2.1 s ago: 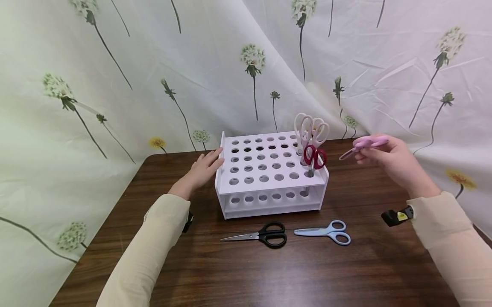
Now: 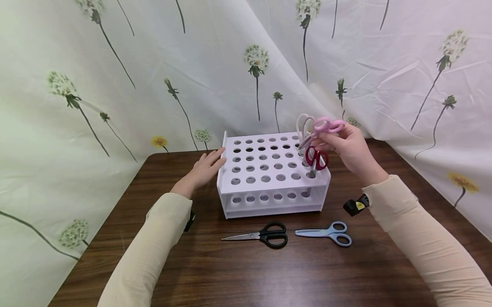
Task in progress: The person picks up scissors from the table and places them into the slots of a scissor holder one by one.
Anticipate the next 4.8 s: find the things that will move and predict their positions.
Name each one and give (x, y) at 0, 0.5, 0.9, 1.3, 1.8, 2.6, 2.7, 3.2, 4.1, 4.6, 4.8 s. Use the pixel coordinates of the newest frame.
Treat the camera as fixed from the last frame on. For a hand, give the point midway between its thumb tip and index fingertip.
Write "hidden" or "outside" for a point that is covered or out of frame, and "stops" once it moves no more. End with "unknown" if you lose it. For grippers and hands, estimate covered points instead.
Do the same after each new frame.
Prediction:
pink scissors: (318, 132) (313, 140) (310, 147) (309, 152) (307, 157) (301, 163) (300, 163) (298, 167) (296, 174) stops
right hand: (308, 132) (303, 141) (300, 148) (300, 153) (299, 156) (296, 155) (296, 156) (296, 163) (297, 168) (300, 167) (302, 168)

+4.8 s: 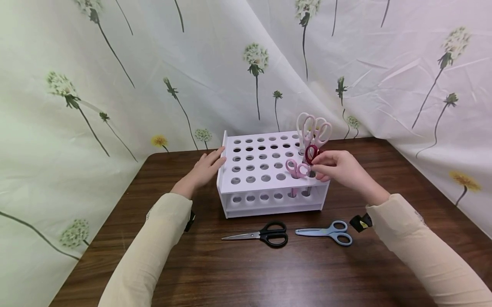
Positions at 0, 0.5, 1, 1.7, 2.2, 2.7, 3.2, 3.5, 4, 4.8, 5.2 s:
right hand: (302, 167) (305, 172) (310, 181) (319, 192) (320, 204) (320, 214) (321, 223) (326, 228) (329, 227) stops

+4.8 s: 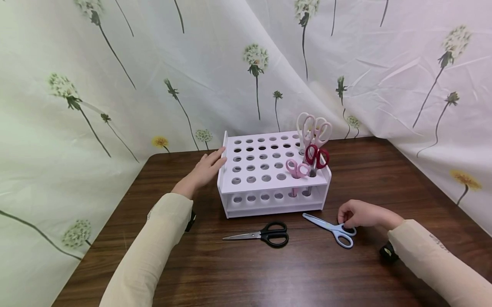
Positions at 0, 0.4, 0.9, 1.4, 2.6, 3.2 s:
light blue scissors: (333, 229) (334, 229) (332, 226) (329, 221) (322, 205) hidden
right hand: (332, 226) (332, 225) (332, 222) (327, 215) (317, 188) unknown

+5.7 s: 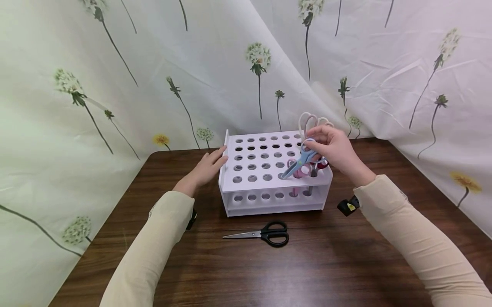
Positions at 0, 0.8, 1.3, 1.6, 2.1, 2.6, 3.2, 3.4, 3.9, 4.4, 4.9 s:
light blue scissors: (302, 161) (286, 171) (286, 171) (286, 171) (287, 170) (286, 170) stops
right hand: (294, 140) (285, 147) (277, 164) (277, 163) (278, 158) (280, 158) (284, 155) (284, 155) (287, 162) (288, 169) (287, 176)

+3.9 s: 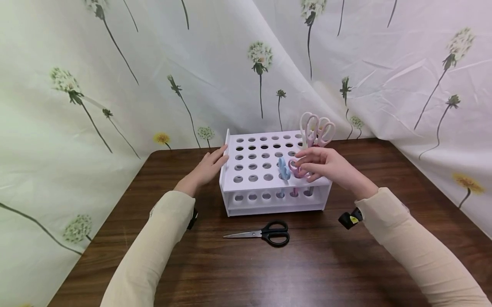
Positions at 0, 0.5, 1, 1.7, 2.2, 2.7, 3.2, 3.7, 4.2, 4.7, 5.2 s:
right hand: (288, 163) (289, 169) (289, 176) (285, 184) (280, 195) (275, 206) (273, 214) (271, 218) (268, 224) (265, 226) (266, 229)

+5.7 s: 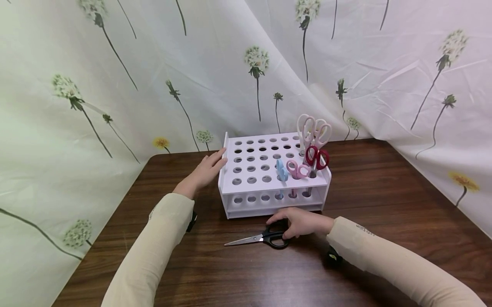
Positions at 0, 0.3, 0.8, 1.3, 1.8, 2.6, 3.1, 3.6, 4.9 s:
black scissors: (263, 238) (264, 239) (265, 236) (263, 235) (264, 227) (270, 217) (279, 199) (282, 175) (288, 144)
right hand: (265, 232) (266, 231) (267, 228) (266, 224) (266, 213) (272, 193) (279, 173) (287, 151) (292, 121)

